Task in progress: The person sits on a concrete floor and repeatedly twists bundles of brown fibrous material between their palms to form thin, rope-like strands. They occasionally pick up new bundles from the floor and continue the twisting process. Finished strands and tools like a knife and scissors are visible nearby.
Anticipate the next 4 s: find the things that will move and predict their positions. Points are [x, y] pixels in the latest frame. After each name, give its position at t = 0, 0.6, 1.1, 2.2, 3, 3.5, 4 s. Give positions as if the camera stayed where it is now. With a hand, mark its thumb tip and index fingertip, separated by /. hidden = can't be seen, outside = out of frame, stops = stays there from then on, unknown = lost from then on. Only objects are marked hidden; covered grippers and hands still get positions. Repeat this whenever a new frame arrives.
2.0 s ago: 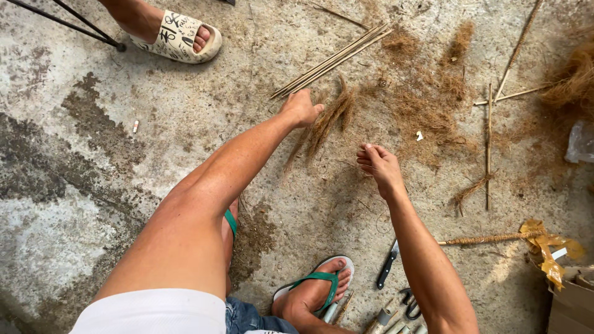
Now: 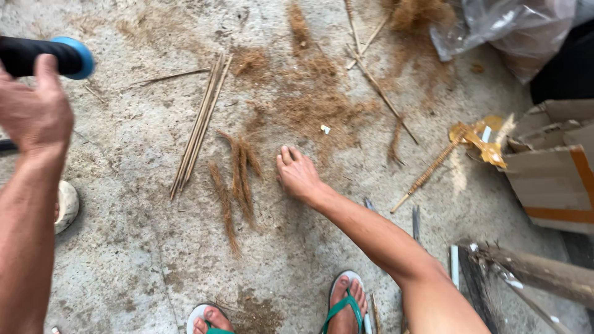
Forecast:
black thread spool with blue base: [45, 58] [280, 141] [283, 148] [309, 191] stops
black-handled knife: [369, 206] [369, 206] [369, 206] [369, 206] [373, 220] [369, 217] [352, 198]
left hand: [46, 71]/[15, 50] [278, 141]/[270, 115] [283, 151]/[274, 128] [310, 159]/[325, 140] [317, 217]/[318, 211] [304, 206]/[303, 207] [350, 190]/[350, 195]
right hand: [279, 178]/[280, 155] [304, 178]/[310, 178] [339, 179]/[340, 179] [444, 265]/[443, 263] [364, 225]/[380, 211] [367, 215]/[368, 207] [356, 198]/[356, 190]

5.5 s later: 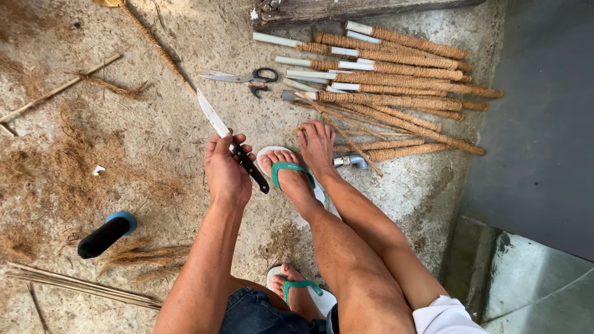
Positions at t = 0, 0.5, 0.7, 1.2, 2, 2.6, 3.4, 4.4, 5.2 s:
black-handled knife: [233, 142] [230, 137] [232, 138] [216, 135] [198, 82] [128, 13] [60, 1] stops
left hand: [227, 135]/[228, 134] [226, 131]/[224, 128] [227, 132]/[226, 130] [220, 134]/[220, 136] [202, 146]/[197, 145] [215, 118]/[164, 124] [209, 114]/[161, 121] [206, 111]/[156, 116] [199, 104]/[147, 108]
right hand: [300, 133]/[303, 124] [288, 134]/[288, 126] [255, 128]/[251, 128] [231, 151]/[224, 145] [205, 95]/[201, 88] [159, 36]/[144, 11] outside outside [129, 28]/[131, 9]

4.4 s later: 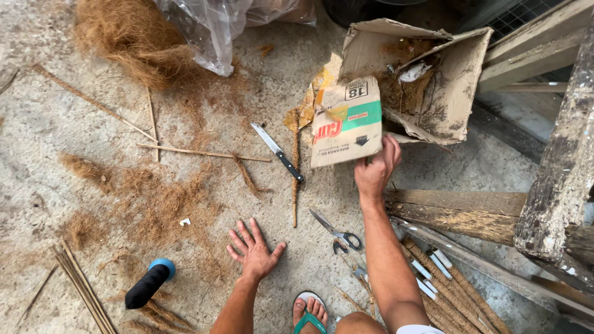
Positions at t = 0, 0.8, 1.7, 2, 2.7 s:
black-handled knife: [277, 152] [277, 152] [265, 139] [277, 144] [249, 274]
printed cardboard piece: [346, 122] [320, 127] [333, 141] stops
left hand: [286, 245]/[250, 220] [286, 241]/[251, 214] [272, 254]/[245, 227] [267, 285]/[241, 265] outside
right hand: [362, 147]/[367, 139] [290, 184]/[301, 173] [260, 165]/[268, 144] [275, 165]/[281, 149] [253, 285]/[256, 290]

